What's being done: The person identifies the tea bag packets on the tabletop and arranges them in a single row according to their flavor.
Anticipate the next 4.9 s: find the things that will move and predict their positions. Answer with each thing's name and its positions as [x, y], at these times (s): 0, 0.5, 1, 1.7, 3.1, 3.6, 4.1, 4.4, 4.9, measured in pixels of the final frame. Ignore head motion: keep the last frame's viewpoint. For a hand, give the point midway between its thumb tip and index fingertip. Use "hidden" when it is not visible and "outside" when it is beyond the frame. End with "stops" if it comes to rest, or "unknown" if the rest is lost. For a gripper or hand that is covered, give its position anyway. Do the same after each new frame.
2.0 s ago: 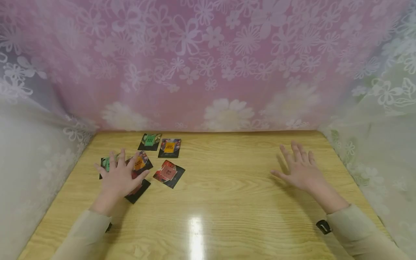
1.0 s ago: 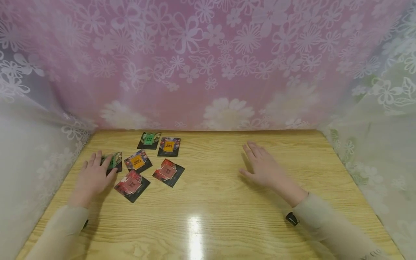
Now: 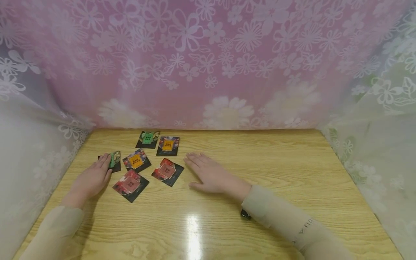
red tea bag packet: [168, 172] [168, 172] [167, 173] [180, 171] [257, 153] [284, 155] [296, 156] [300, 155] [302, 157]
right hand: [191, 171] [174, 172] [169, 174] [182, 173] [258, 154] [284, 155] [297, 156] [300, 156] [292, 152]

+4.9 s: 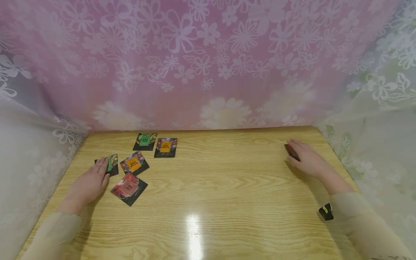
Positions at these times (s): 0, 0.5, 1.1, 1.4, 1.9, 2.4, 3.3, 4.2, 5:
red tea bag packet: [129, 189] [129, 189] [129, 189] [129, 189] [129, 189] [129, 190] [135, 191] [172, 178] [214, 160]
right hand: [289, 149] [253, 150] unknown

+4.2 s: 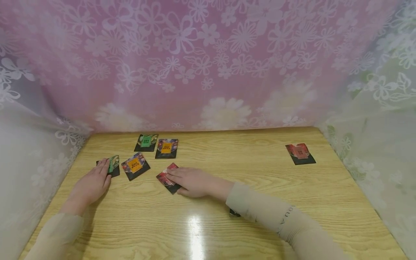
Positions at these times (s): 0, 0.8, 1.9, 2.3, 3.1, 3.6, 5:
red tea bag packet: [173, 178] [215, 161] [263, 153] [268, 154] [272, 156] stops
right hand: [175, 183] [218, 164] [263, 156] [268, 157] [272, 159] unknown

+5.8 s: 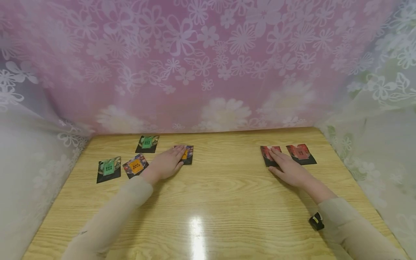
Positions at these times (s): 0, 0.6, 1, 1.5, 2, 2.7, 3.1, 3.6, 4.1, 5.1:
orange and purple tea bag packet: [183, 155] [205, 156] [221, 158] [238, 159] [241, 158] [246, 157] stops
left hand: [190, 155] [212, 156] [228, 158] [244, 159] unknown

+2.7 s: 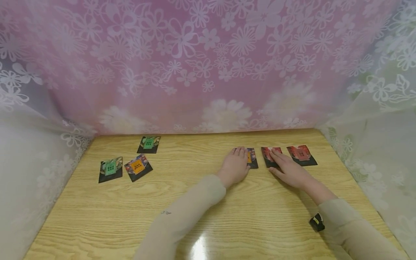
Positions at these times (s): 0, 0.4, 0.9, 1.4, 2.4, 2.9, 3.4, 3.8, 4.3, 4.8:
orange and purple tea bag packet: [138, 168] [138, 168] [138, 168] [138, 168] [138, 167] [140, 167] [152, 165] [163, 162] [179, 159] [194, 158]
left hand: [253, 158] [239, 156] [207, 156] [183, 159] [147, 167] [148, 168] [159, 166] [169, 163] [185, 160] [201, 159]

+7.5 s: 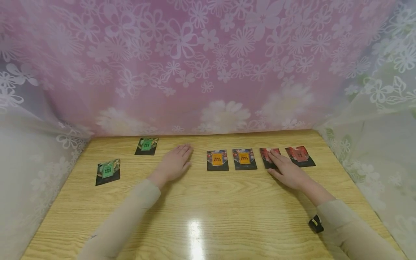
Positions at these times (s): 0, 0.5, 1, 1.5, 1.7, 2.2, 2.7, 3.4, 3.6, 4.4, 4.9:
green tea bag packet: [147, 147] [147, 147] [147, 146] [147, 146] [148, 147] [155, 151] [170, 155] [185, 160] [185, 160] [189, 161] [190, 161]
left hand: [197, 155] [175, 149] [161, 145] [157, 145] [158, 146] [166, 151] [181, 156] [196, 160] [193, 159] [198, 161] [198, 161]

